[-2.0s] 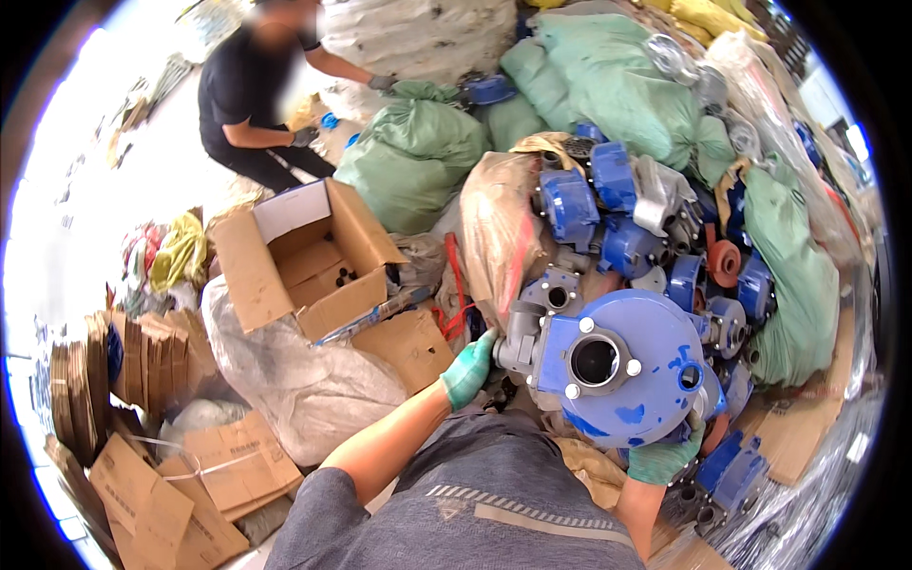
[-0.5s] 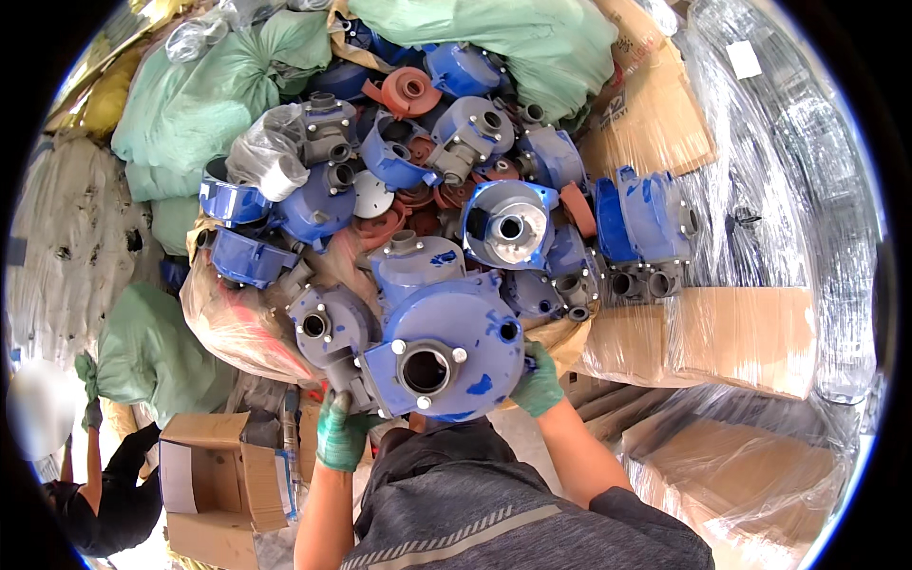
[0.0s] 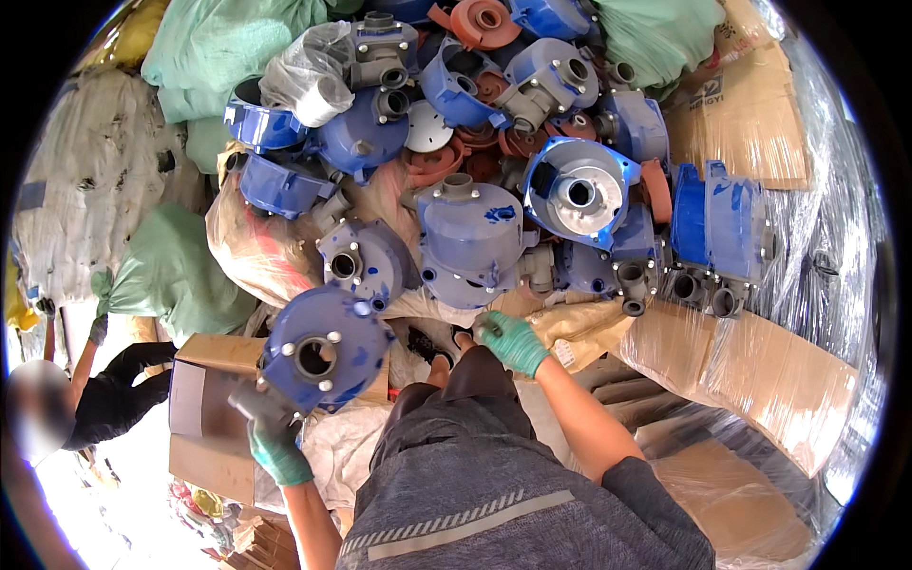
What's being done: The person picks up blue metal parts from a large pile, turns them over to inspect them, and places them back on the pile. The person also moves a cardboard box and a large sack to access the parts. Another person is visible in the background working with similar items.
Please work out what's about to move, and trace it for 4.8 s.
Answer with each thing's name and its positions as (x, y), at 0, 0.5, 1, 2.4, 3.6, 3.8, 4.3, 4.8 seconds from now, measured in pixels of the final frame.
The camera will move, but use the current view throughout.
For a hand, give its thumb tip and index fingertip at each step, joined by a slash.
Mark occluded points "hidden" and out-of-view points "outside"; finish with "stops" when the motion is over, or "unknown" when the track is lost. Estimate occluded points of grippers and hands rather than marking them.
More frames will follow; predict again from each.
blue pump housing with gray outlet: (322, 351) (313, 378) (323, 389) (322, 284) (495, 216) (487, 215) (486, 196) (571, 212)
dusty blue pump housing: (470, 242) (465, 252) (433, 228) (473, 246) (499, 275) stops
blue pump housing with silver interior: (579, 192) (579, 192) (579, 192) (579, 192) (589, 179) (603, 180) (661, 145) (677, 233)
left hand: (258, 416)/(262, 403) (267, 441)/(270, 433) (287, 449)/(291, 442) (210, 354)/(223, 325) (377, 222)/(382, 217) (373, 229)/(382, 227) (382, 224)/(382, 228) (499, 204)/(478, 211)
right hand: (482, 329)/(483, 321) (496, 246)/(487, 245) (538, 204)/(527, 202) (461, 280)/(477, 277) (588, 232)/(589, 210) (606, 208)/(612, 192) (696, 138)/(705, 151) (742, 263)/(718, 258)

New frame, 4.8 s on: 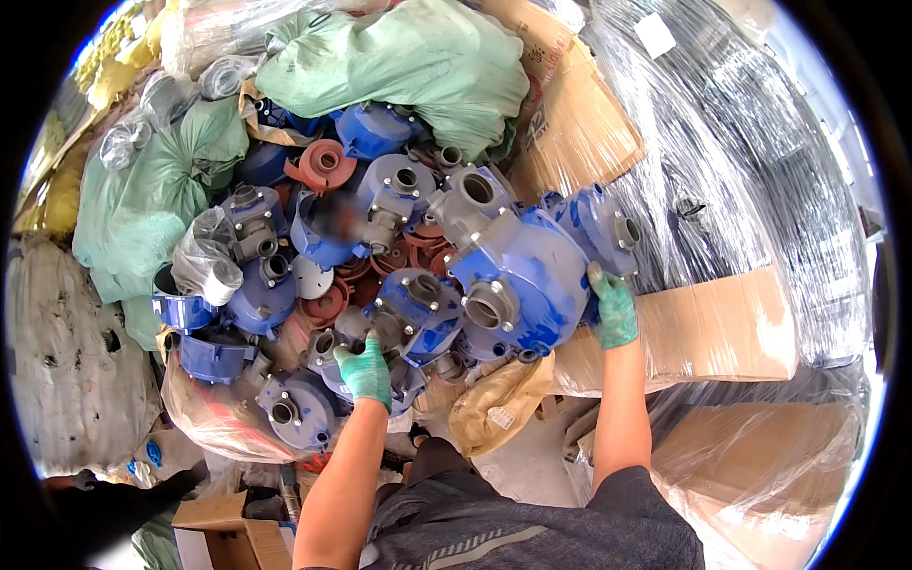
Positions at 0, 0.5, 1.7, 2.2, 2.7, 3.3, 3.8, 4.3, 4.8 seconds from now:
blue pump housing with gray outlet: (416, 313) (418, 343) stops
blue pump housing with silver interior: (522, 279) (484, 310) (469, 465) (487, 389) (463, 295) (425, 287) (428, 300) (421, 311) (424, 309)
left hand: (373, 326)/(363, 337) (368, 321)/(355, 322) (327, 477)/(324, 444) (367, 448)/(354, 421) (395, 337)/(403, 344) (391, 300)/(388, 313) (382, 328)/(373, 321) (366, 338)/(360, 311) (394, 338)/(379, 311)
right hand: (592, 268)/(575, 275) (556, 297)/(540, 297) (543, 419)/(550, 400) (534, 335)/(541, 329) (481, 228)/(481, 238) (407, 251)/(411, 244) (411, 268)/(413, 253) (404, 270)/(413, 252) (402, 270)/(412, 251)

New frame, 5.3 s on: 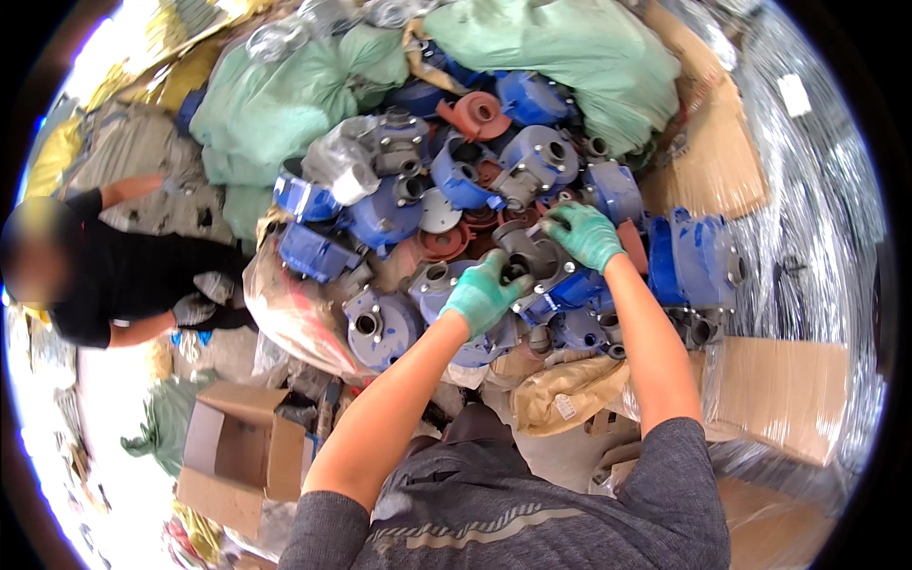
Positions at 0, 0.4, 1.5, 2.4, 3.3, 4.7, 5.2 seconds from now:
blue pump housing with silver interior: (556, 259) (563, 261) (549, 221) (513, 201) stops
small dusty blue pump housing: (380, 326) (380, 326) (382, 328) (383, 346) (384, 356) stops
left hand: (526, 279)/(508, 270) (459, 315)/(465, 311) (399, 338)/(382, 323) (417, 374)/(407, 361) (430, 385)/(419, 376) stops
right hand: (543, 225)/(551, 214) (551, 220)/(555, 209) (543, 215)/(548, 186) (344, 304)/(348, 293) (345, 328)/(355, 306) (341, 316)/(346, 306) (338, 327)/(341, 319)

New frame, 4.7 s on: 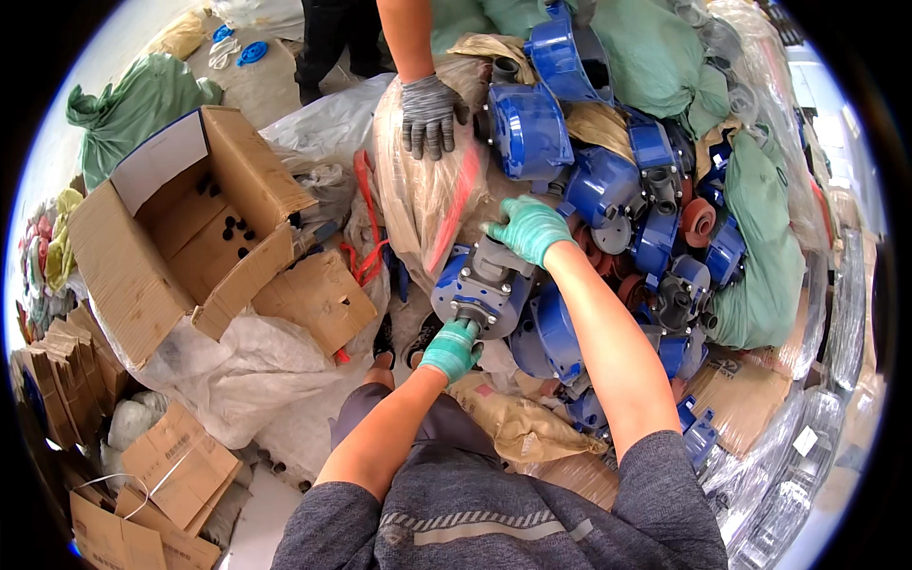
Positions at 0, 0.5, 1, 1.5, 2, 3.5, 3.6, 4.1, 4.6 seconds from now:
blue pump housing with silver interior: (681, 306) (681, 306) (681, 306) (681, 306) (681, 306) (681, 306) (681, 306) (681, 306) (663, 351)
small dusty blue pump housing: (480, 288) (482, 291) (479, 291) (480, 290) (481, 290) (452, 285) (491, 266) (490, 275) (493, 280)
left hand: (480, 347)/(475, 330) (477, 345)/(473, 326) (472, 346)/(466, 325) (471, 345)/(467, 320) (477, 344)/(470, 320) (495, 326)/(494, 301) (489, 317)/(489, 291) (473, 303)/(476, 272) (461, 313)/(471, 285)
right hand: (500, 223)/(504, 217) (488, 230)/(488, 221) (485, 232)/(479, 213) (473, 223)/(481, 208) (484, 226)/(490, 211) (339, 212)/(335, 192) (304, 227)/(302, 201) (676, 354)/(672, 344) (656, 303)/(676, 282)

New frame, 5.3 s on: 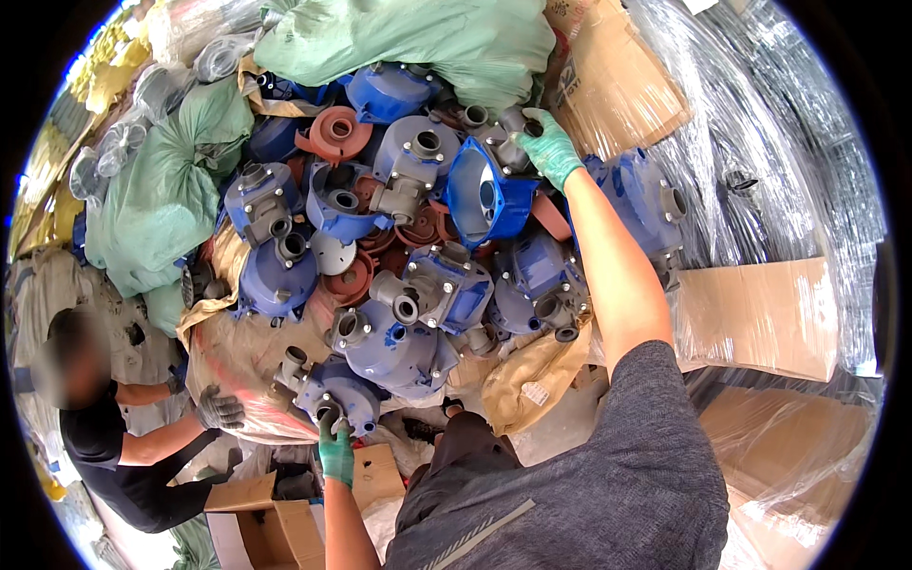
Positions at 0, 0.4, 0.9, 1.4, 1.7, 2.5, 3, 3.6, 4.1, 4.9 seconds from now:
blue pump housing with gray elbow fitting: (416, 155) (416, 155) (418, 157) (404, 140) (408, 149) (273, 444) (267, 498) (270, 494) (266, 497) (264, 503)
small black cap: hidden hidden hidden hidden hidden hidden (360, 485) (368, 469) (365, 468) (366, 459)
left hand: (344, 423)/(334, 410) (343, 441)/(339, 432) (344, 490)/(339, 482) (340, 507)/(337, 497) (330, 468)/(324, 452) (267, 465)/(282, 420) (261, 509)/(259, 476) (265, 510)/(262, 474) (266, 509)/(263, 474) (262, 517)/(259, 483)
right hand: (510, 138)/(522, 113) (485, 153)/(476, 115) (380, 204)/(380, 198) (379, 128)/(383, 114) (389, 88)/(396, 95) (385, 506)/(332, 508) (365, 504)/(387, 485) (386, 476)/(378, 462) (372, 475)/(368, 456) (369, 470)/(367, 447)

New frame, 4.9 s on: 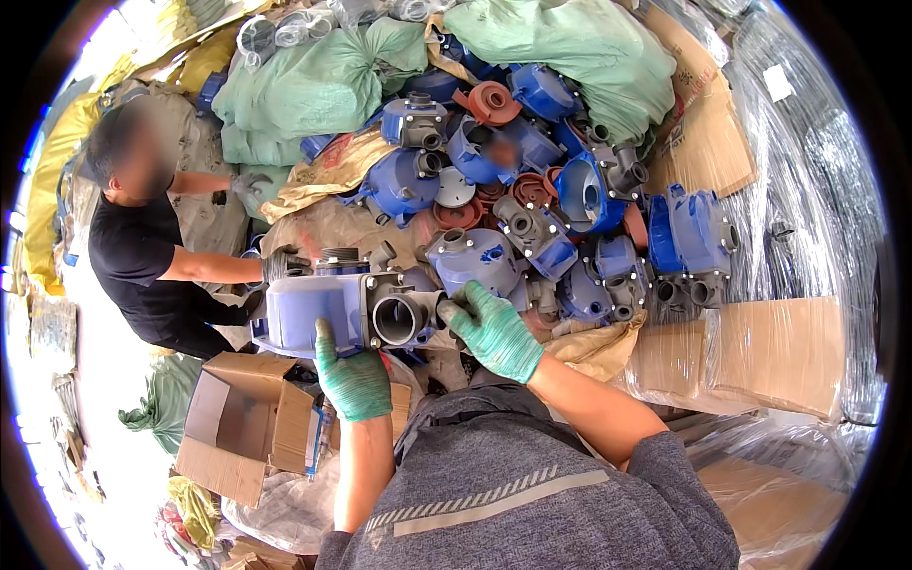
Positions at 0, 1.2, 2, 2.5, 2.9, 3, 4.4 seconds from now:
blue pump housing with gray elbow fitting: (329, 312) (328, 322) (306, 342) (311, 334) (326, 332) (327, 332) (301, 399)
small black cap: (449, 311) (473, 321) hidden hidden (396, 282) (388, 283) (351, 332)
left hand: (318, 323)/(329, 300) (307, 341)/(316, 315) (303, 403)/(307, 373) (296, 394)/(308, 377) (315, 391)/(325, 377) (317, 389)/(327, 379) (302, 441)/(321, 438)
right hand: (448, 321)/(455, 302) (469, 295)/(464, 296) (321, 236)/(349, 278) (357, 240)/(355, 243) (365, 244)/(366, 246) (362, 251)/(364, 263) (331, 302)/(334, 317)

